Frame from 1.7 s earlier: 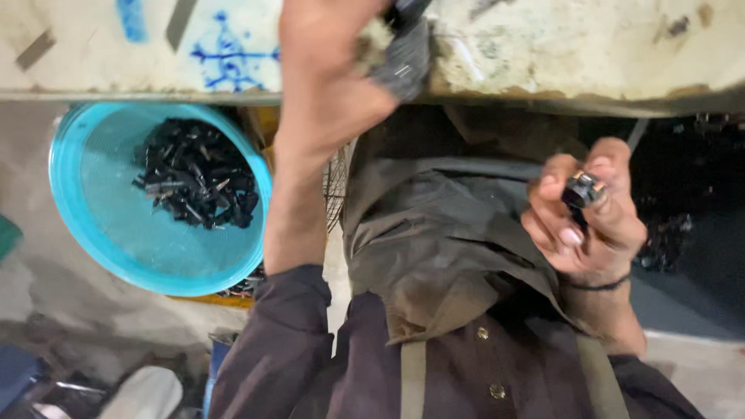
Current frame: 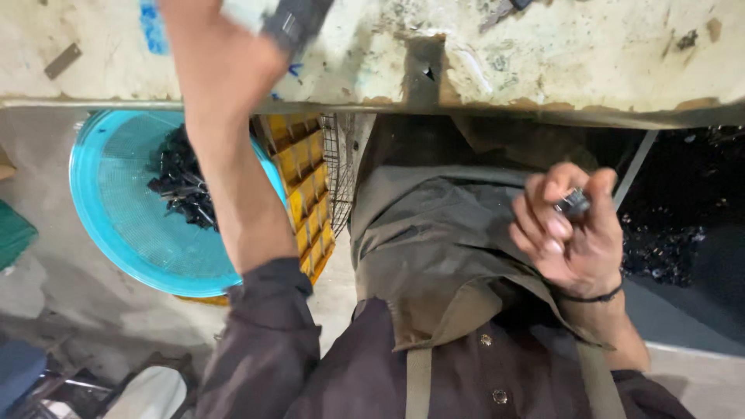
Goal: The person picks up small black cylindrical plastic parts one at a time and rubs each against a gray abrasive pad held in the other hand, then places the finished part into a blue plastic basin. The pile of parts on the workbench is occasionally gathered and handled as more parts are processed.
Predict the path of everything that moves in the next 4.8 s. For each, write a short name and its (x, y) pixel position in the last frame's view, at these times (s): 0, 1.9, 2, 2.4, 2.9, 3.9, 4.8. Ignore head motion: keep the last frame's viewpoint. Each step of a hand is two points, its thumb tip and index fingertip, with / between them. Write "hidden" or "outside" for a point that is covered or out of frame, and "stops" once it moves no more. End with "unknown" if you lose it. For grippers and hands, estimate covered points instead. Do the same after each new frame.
black cylindrical housing: hidden hidden outside (493, 191) hidden hidden hidden
small black round cap: hidden (564, 181) (563, 180) (592, 207) hidden hidden hidden
small black round cap: hidden hidden hidden hidden hidden (599, 134) (595, 193)
right hand: (606, 179)/(556, 192) (587, 193)/(583, 158) (588, 194)/(583, 170) (615, 214)/(627, 186) (514, 214)/(520, 203) (632, 148)/(607, 119) (624, 199)/(619, 179)

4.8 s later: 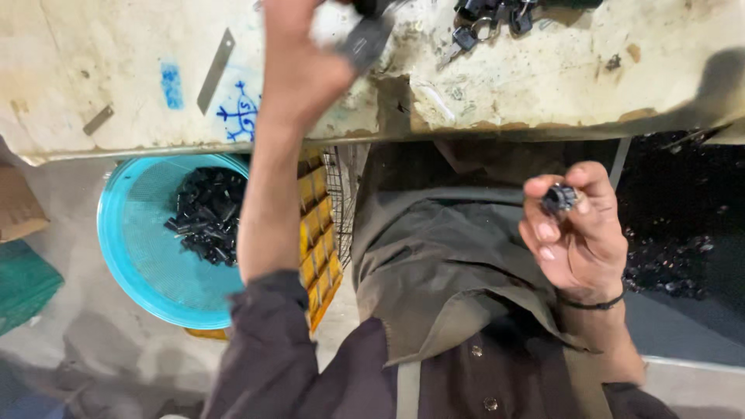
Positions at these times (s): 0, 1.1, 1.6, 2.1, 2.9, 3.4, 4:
handful of small black caps: hidden hidden hidden hidden outside (710, 252) (544, 214)
left hand: (384, 37)/(352, 8) (392, 273)/(429, 179) (644, 52)/outside outside outside unknown
right hand: (585, 202)/(577, 185) (517, 257)/(518, 230) (583, 171)/(619, 167) (586, 168)/(571, 162) outside outside (574, 200)/(567, 188)

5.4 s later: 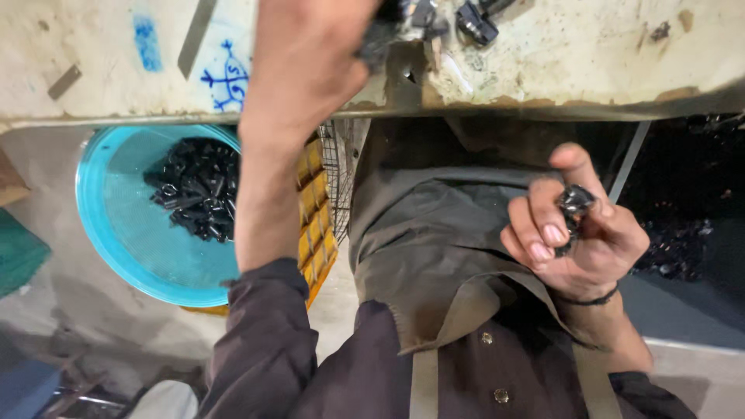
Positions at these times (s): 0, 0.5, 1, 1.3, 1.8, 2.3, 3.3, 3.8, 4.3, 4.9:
black cylindrical housing: (390, 12) (407, 192) (479, 240) hidden hidden hidden hidden hidden hidden hidden
black cylindrical housing: hidden hidden hidden hidden hidden hidden hidden hidden (263, 75) (496, 216)
handful of small black caps: (572, 212) (553, 173) (563, 176) (568, 178) (580, 181) (557, 206) hidden (524, 191) (539, 190) (581, 207)
left hand: (349, 47)/(366, 9) (455, 190)/(435, 163) (503, 279)/(512, 157) (490, 292)/(520, 173) (302, 215)/(276, 155) unknown
right hand: (597, 198)/(559, 164) (592, 159)/(568, 150) (507, 245)/(510, 224) (493, 245)/(499, 230) (580, 166)/(565, 141) (590, 189)/(538, 152) (493, 250)/(484, 229) (557, 160)/(517, 160) (564, 196)/(558, 176) (554, 202)/(551, 187)

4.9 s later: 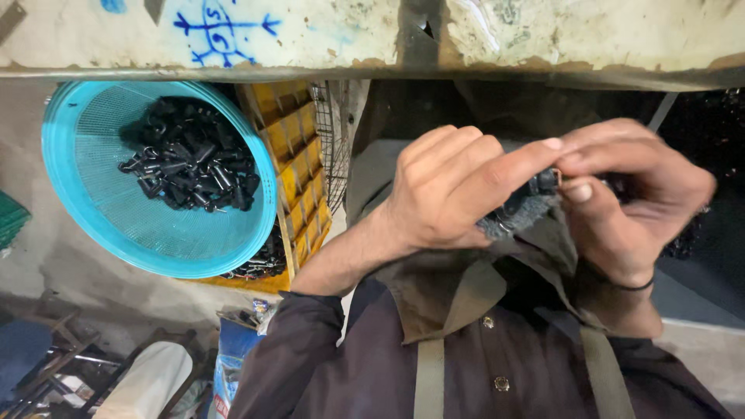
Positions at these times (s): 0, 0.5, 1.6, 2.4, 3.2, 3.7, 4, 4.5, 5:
black cylindrical housing: hidden hidden hidden hidden (504, 201) (493, 222) (497, 221) hidden hidden
handful of small black caps: (611, 186) (540, 166) hidden (630, 199) hidden hidden hidden (579, 129) (566, 173)
left hand: (525, 197)/(533, 136) outside (472, 254)/(544, 142) unknown
right hand: (581, 180)/(578, 163) (567, 149)/(526, 108) (498, 229)/(490, 207) (654, 186)/(629, 161) (530, 195)/(532, 191) (503, 217)/(512, 205) (522, 221)/(516, 199) (591, 141)/(593, 99) (598, 183)/(582, 154)

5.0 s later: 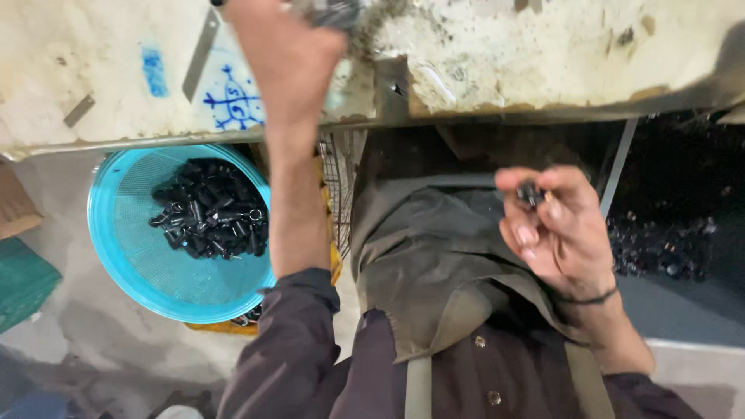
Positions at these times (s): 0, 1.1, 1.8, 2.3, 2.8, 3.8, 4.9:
black cylindrical housing: hidden hidden hidden hidden hidden (483, 163) (486, 234)
handful of small black caps: hidden hidden hidden hidden (650, 182) (571, 190) hidden
left hand: (319, 20)/outside (492, 241)/(497, 140) (295, 188)/(209, 146) outside (481, 28)/outside (534, 171)/(527, 131) (498, 280)/(518, 163)
right hand: (558, 201)/(540, 177) (487, 229)/(502, 208) (691, 129)/(676, 126) (583, 125)/(563, 127) (674, 148)/(672, 126) (600, 152)/(556, 152) (504, 242)/(508, 223)

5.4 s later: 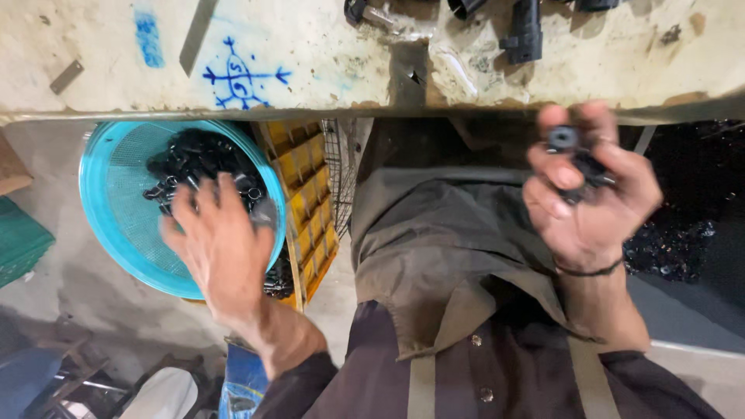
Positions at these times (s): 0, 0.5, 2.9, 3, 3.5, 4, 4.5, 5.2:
handful of small black caps: (579, 161) (545, 198) (567, 198) (569, 205) (563, 197) (557, 189) (553, 183) (572, 192)
left hand: (265, 205)/(225, 153) (396, 31)/outside unknown
right hand: (602, 160)/(588, 128) (557, 179)/(564, 161) (598, 198)/(586, 181) (602, 215)/(596, 187) (482, 238)/(486, 215) (459, 257)/(438, 241) (592, 160)/(544, 156) (613, 181)/(594, 133)

